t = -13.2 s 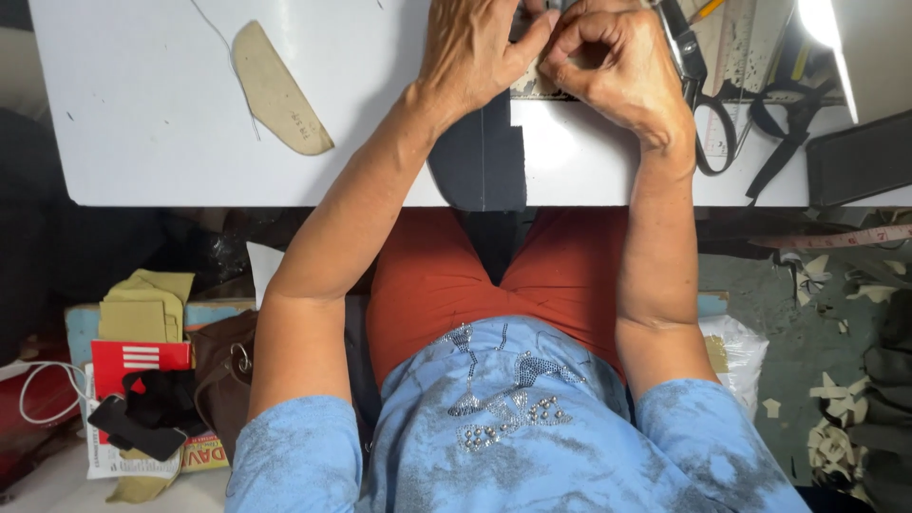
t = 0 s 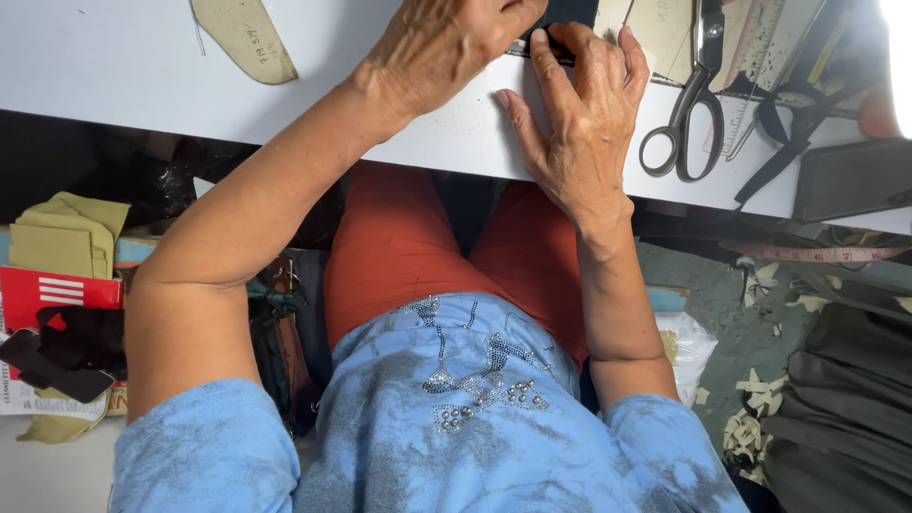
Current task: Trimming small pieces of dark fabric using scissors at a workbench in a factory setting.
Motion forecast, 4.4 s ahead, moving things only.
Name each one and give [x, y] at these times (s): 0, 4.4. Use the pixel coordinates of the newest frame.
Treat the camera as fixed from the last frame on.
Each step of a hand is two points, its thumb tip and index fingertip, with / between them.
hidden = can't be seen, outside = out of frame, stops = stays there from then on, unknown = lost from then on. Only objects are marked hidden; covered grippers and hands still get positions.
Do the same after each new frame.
dark navy fabric piece: [564, 14] [432, 53]
large black-handled scissors: [703, 68] [551, 132]
left hand: outside/[513, 8] [399, 28]/[372, 34]
right hand: [504, 84]/[535, 34] [595, 173]/[578, 136]

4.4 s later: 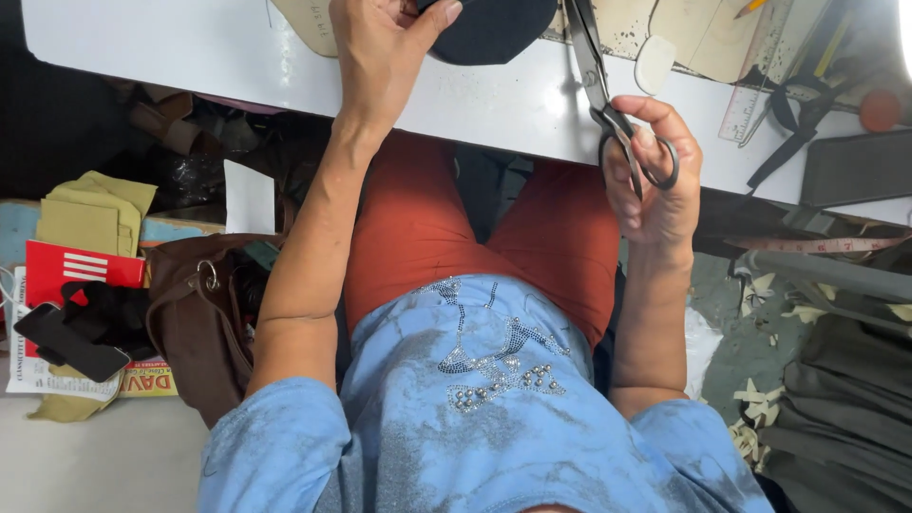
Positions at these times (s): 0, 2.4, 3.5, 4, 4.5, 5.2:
dark navy fabric piece: [487, 26] [496, 106] [505, 108] [497, 100] [498, 82] [498, 50]
large black-handled scissors: [600, 97] [607, 171] [586, 166] [634, 141] [636, 172] [586, 182]
left hand: [459, 1]/[435, 4] [456, 53]/[435, 77] [451, 79]/[523, 55] [477, 52]/[433, 78] [527, 53]/[508, 49] [516, 59]/[519, 45]
right hand: [639, 136]/[620, 106] [600, 246]/[617, 235] [573, 245]/[599, 230] [613, 213]/[631, 210] [623, 251]/[636, 238] [570, 273]/[603, 247]

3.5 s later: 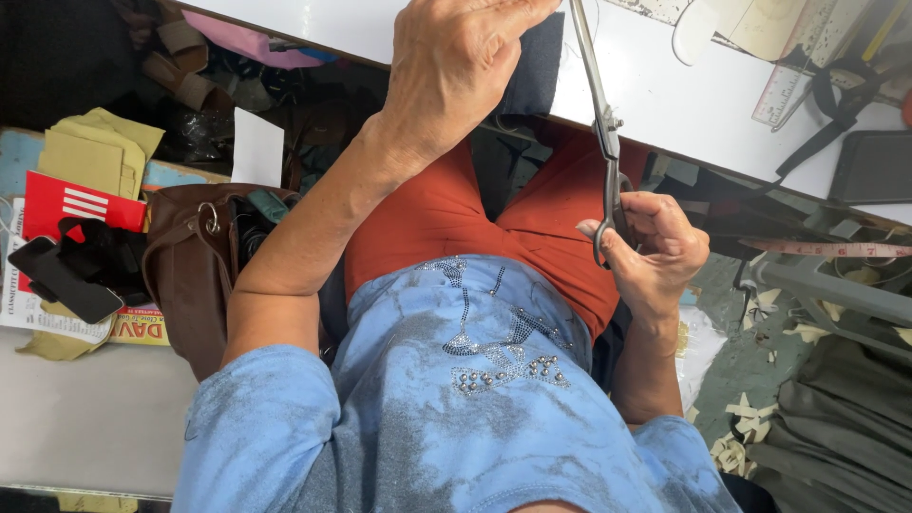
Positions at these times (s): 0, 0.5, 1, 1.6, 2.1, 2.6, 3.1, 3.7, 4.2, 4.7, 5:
dark navy fabric piece: [532, 64] [522, 62] [526, 38] outside outside outside [526, 26] [528, 54] [521, 56] [516, 16] outside
large black-handled scissors: [608, 135] [662, 113] [660, 146] [606, 155] [615, 146] [615, 143] [653, 129] [580, 115] [638, 93] [780, 36] [777, 4]
left hand: [479, 22]/outside [507, 5]/[459, 26] outside outside [552, 1]/[550, 2] [555, 3]/outside outside [455, 15]/[486, 27] [476, 8]/[510, 8] unknown
right hand: [586, 219]/[615, 204] [632, 189]/[651, 187] [638, 228]/[653, 216] [580, 249]/[617, 224] [588, 233]/[622, 218] [585, 231]/[619, 214] [626, 208]/[646, 201] [590, 192]/[595, 192] [637, 160]/[638, 166] [750, 54]/[760, 83] [748, 61]/[759, 73]

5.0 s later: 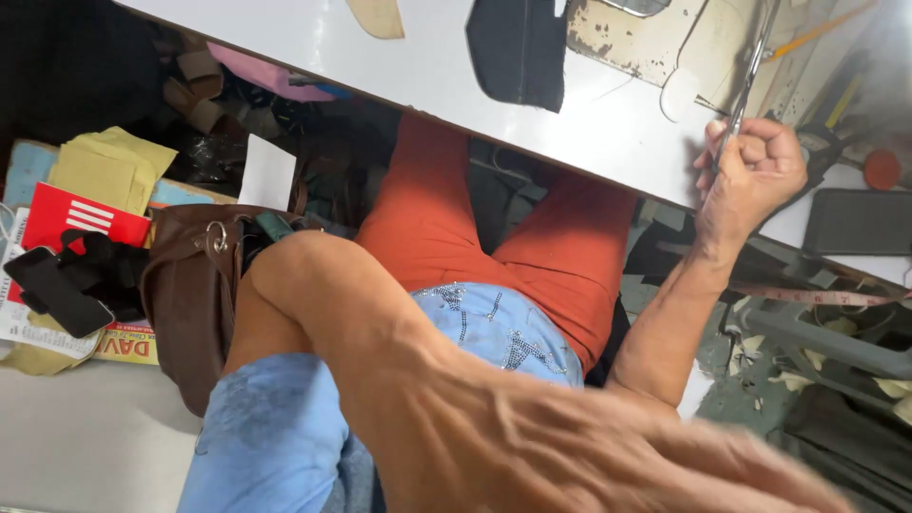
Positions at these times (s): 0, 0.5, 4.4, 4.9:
dark navy fabric piece: [519, 48] [519, 48] [559, 65] [555, 64]
large black-handled scissors: [748, 78] [745, 67] [743, 105] [743, 105]
left hand: [596, 408]/[628, 314] outside/[779, 398] unknown
right hand: [725, 124]/[734, 136] [713, 118]/[726, 132] [566, 73]/[596, 41] [566, 74]/[595, 38]

